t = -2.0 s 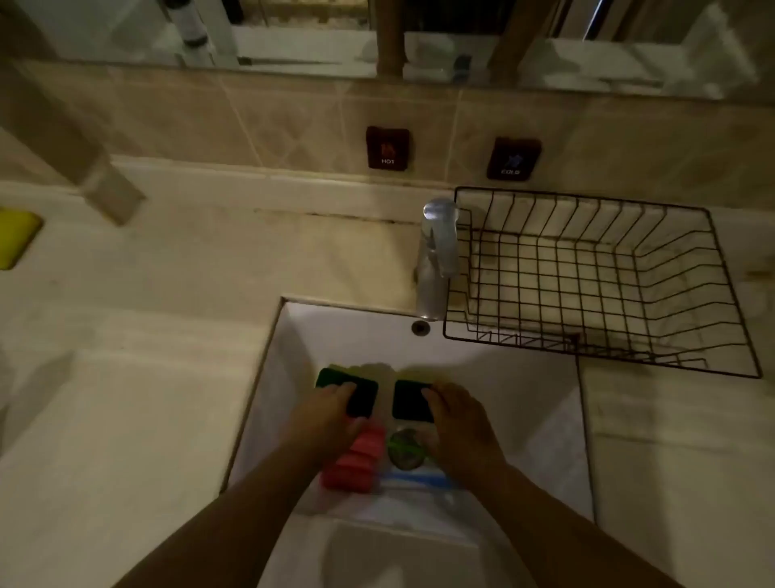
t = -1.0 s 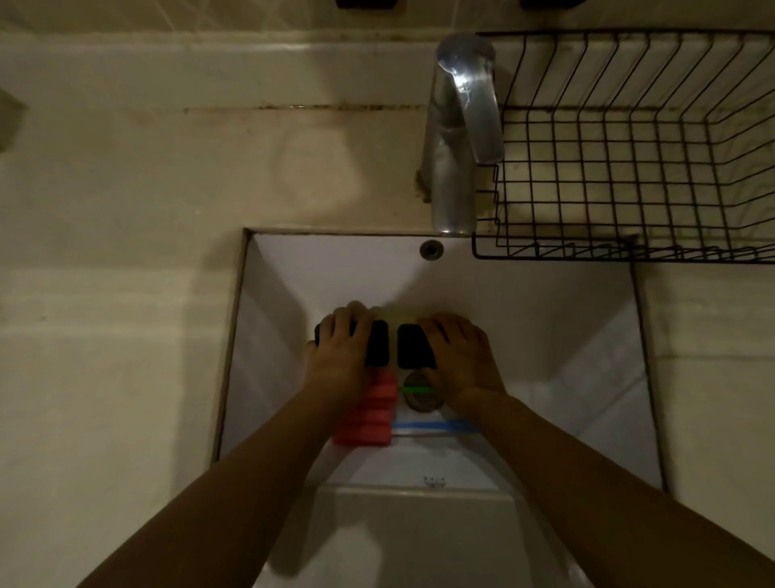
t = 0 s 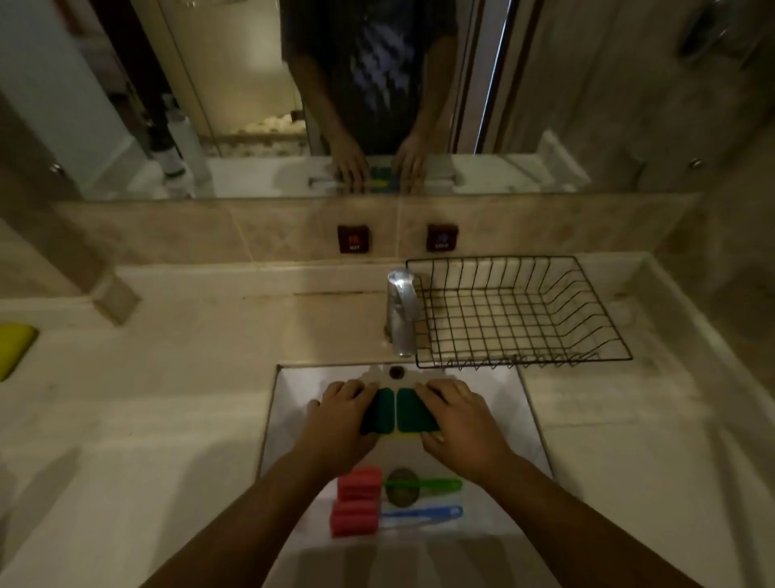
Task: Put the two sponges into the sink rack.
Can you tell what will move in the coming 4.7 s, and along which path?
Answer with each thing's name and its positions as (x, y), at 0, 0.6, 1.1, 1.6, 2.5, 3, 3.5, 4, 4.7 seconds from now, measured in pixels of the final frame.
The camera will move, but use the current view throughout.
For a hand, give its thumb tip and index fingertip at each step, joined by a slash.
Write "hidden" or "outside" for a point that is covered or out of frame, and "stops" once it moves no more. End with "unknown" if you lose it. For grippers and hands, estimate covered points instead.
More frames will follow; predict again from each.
green and yellow sponge: (363, 411) (377, 362) (384, 360) (459, 344) (463, 311) (450, 305) (458, 292) (448, 300) (445, 303)
green and yellow sponge: (429, 411) (455, 364) (468, 365) (530, 347) (507, 311) (495, 300) (504, 291) (496, 296) (495, 300)
left hand: (378, 429)/(377, 380) (392, 378)/(393, 320) (405, 380)/(408, 319) (469, 363)/(475, 305) (470, 319)/(470, 294) (468, 313)/(459, 286) (462, 304)/(463, 276) (450, 310)/(455, 284) (443, 318)/(452, 289)
right hand: (419, 432)/(415, 384) (435, 384)/(430, 328) (448, 385)/(443, 329) (514, 366)/(512, 309) (507, 321)/(502, 302) (496, 311)/(492, 290) (505, 306)/(504, 286) (494, 311)/(490, 290) (499, 316)/(489, 297)

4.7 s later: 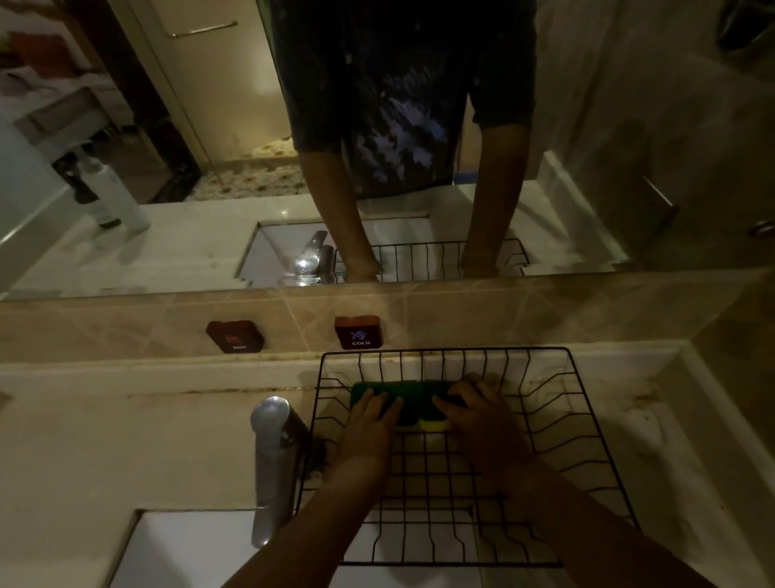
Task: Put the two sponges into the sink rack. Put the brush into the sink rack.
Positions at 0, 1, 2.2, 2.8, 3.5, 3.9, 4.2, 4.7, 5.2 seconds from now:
left hand: (378, 430)/(395, 385) (379, 437)/(396, 388) outside outside outside outside outside outside outside
right hand: (458, 431)/(444, 402) (462, 430)/(437, 390) outside outside outside outside outside outside outside

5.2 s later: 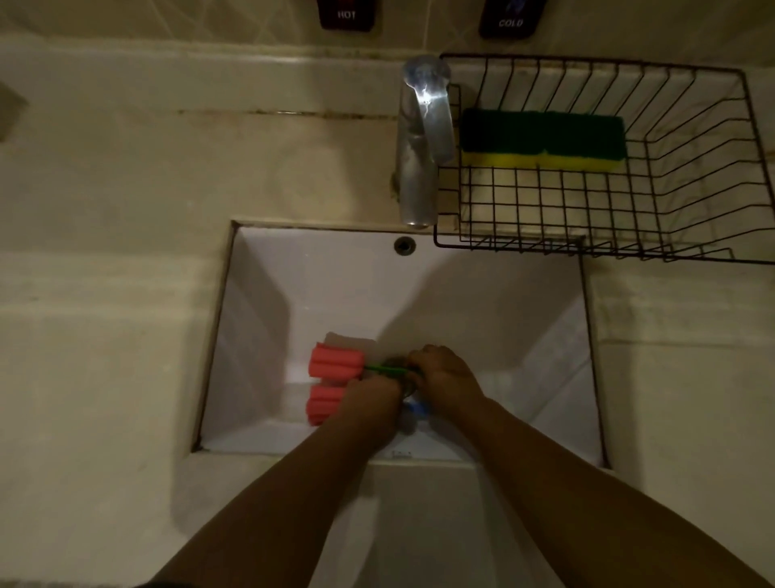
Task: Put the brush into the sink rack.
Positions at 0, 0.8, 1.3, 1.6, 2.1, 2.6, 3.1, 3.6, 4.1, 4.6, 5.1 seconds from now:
red sponge brush with green handle: (378, 369) (398, 335) (383, 251) (372, 197) (396, 172) (530, 183) (596, 151) (575, 147) (541, 170) (541, 181) (549, 174)
red sponge brush with blue handle: (373, 406) (381, 382) (352, 333) (332, 311) (350, 287) (495, 271) (587, 222) (570, 194) (545, 212) (537, 226) (528, 229)
left hand: (404, 419)/(406, 396) (443, 371)/(423, 380) (467, 312)/(441, 323) (482, 259)/(461, 271) (506, 240)/(477, 257) (630, 240)/(598, 247) (692, 196)/(664, 207) (635, 180)/(617, 190) (587, 198)/(577, 205) (566, 214)/(559, 211) (553, 219)/(551, 212)
right hand: (404, 371)/(405, 366) (442, 334)/(443, 344) (452, 256)/(457, 264) (445, 200)/(456, 214) (476, 177)/(490, 204) (586, 191)/(597, 214) (642, 161)/(642, 175) (608, 153)/(611, 167) (574, 172)/(572, 180) (573, 185)/(573, 197) (586, 175)/(566, 189)

